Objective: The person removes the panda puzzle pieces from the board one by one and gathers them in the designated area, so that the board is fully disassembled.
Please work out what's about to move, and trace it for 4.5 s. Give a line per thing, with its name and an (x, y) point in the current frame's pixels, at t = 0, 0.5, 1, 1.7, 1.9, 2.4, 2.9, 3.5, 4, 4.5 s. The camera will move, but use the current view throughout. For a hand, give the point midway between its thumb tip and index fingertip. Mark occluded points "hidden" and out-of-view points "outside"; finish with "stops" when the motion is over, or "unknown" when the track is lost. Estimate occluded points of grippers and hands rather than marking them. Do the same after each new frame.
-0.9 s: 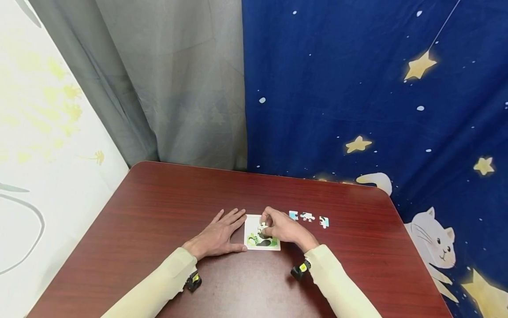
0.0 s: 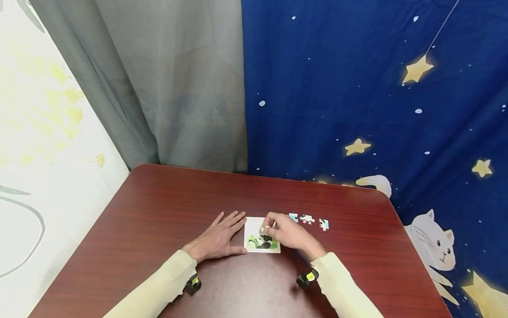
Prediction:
white and black panda face puzzle piece: (265, 231) (274, 232) (287, 234) (304, 235) (308, 235) stops
right hand: (260, 231) (271, 231) (283, 230) (301, 233) (303, 233) (309, 236) (307, 232) (298, 227) (279, 233) (272, 237)

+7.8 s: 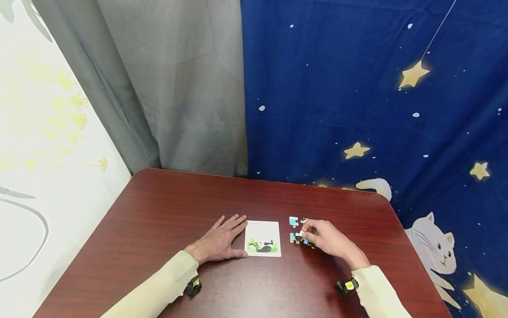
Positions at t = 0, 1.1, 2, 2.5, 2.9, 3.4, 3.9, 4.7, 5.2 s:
blue, black and white edge puzzle piece: (305, 238) (328, 241) stops
right hand: (298, 236) (324, 242) (323, 228) (283, 237) (256, 241) (250, 243) stops

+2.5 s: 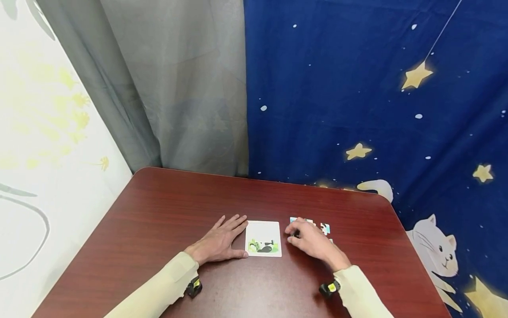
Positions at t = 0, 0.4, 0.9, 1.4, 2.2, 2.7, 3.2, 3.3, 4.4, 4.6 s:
yellow-green bamboo corner puzzle piece: (254, 246) (254, 246) (254, 246) (255, 245) (254, 246) (254, 245) (260, 246) (262, 247) (293, 257) (296, 259)
right hand: (284, 237) (257, 241) (250, 243) (250, 242) (250, 246) (248, 245) (255, 245) (256, 245) (286, 255) (289, 256)

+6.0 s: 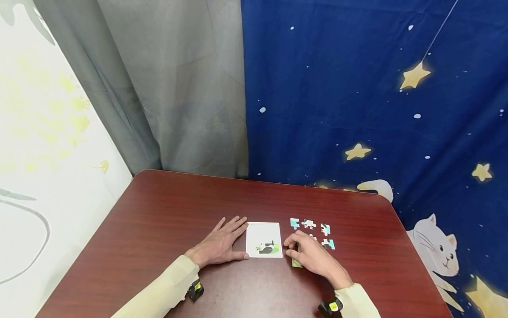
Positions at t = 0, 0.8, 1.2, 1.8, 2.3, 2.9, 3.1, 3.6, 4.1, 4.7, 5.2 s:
black and green panda body puzzle piece: (264, 248) (264, 248) (263, 248) (262, 248) (262, 247) (262, 248) (263, 246) (273, 239) (290, 235) (306, 239) (314, 247)
right hand: (281, 251) (261, 248) (258, 252) (255, 252) (256, 251) (257, 247) (257, 244) (269, 237) (285, 234) (299, 237) (309, 246)

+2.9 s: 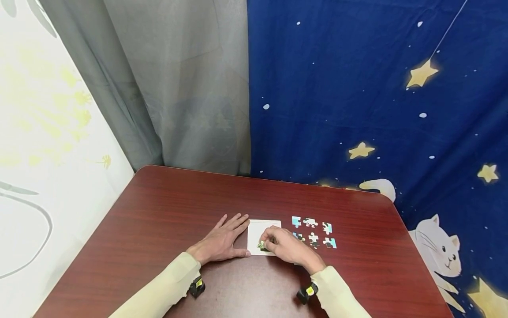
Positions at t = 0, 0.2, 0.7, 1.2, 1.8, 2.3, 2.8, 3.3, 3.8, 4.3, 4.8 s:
black and green panda body puzzle piece: (264, 246) (265, 244) (275, 238) (292, 233) (308, 238) (315, 246) (321, 252) (320, 257) stops
right hand: (258, 244) (259, 242) (270, 236) (287, 233) (301, 236) (310, 245) (316, 251) (314, 256) (313, 244) (296, 243) (277, 244)

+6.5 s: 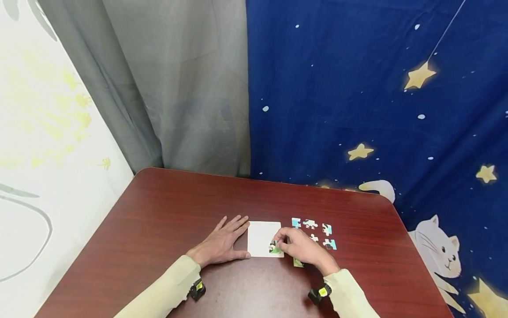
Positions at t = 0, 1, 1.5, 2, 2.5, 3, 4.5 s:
green corner puzzle piece with panda paw: (275, 247) (277, 248) (284, 248) (295, 247) (308, 245) (317, 250) (338, 260)
right hand: (272, 245) (272, 243) (281, 244) (292, 244) (305, 243) (315, 246) (334, 257)

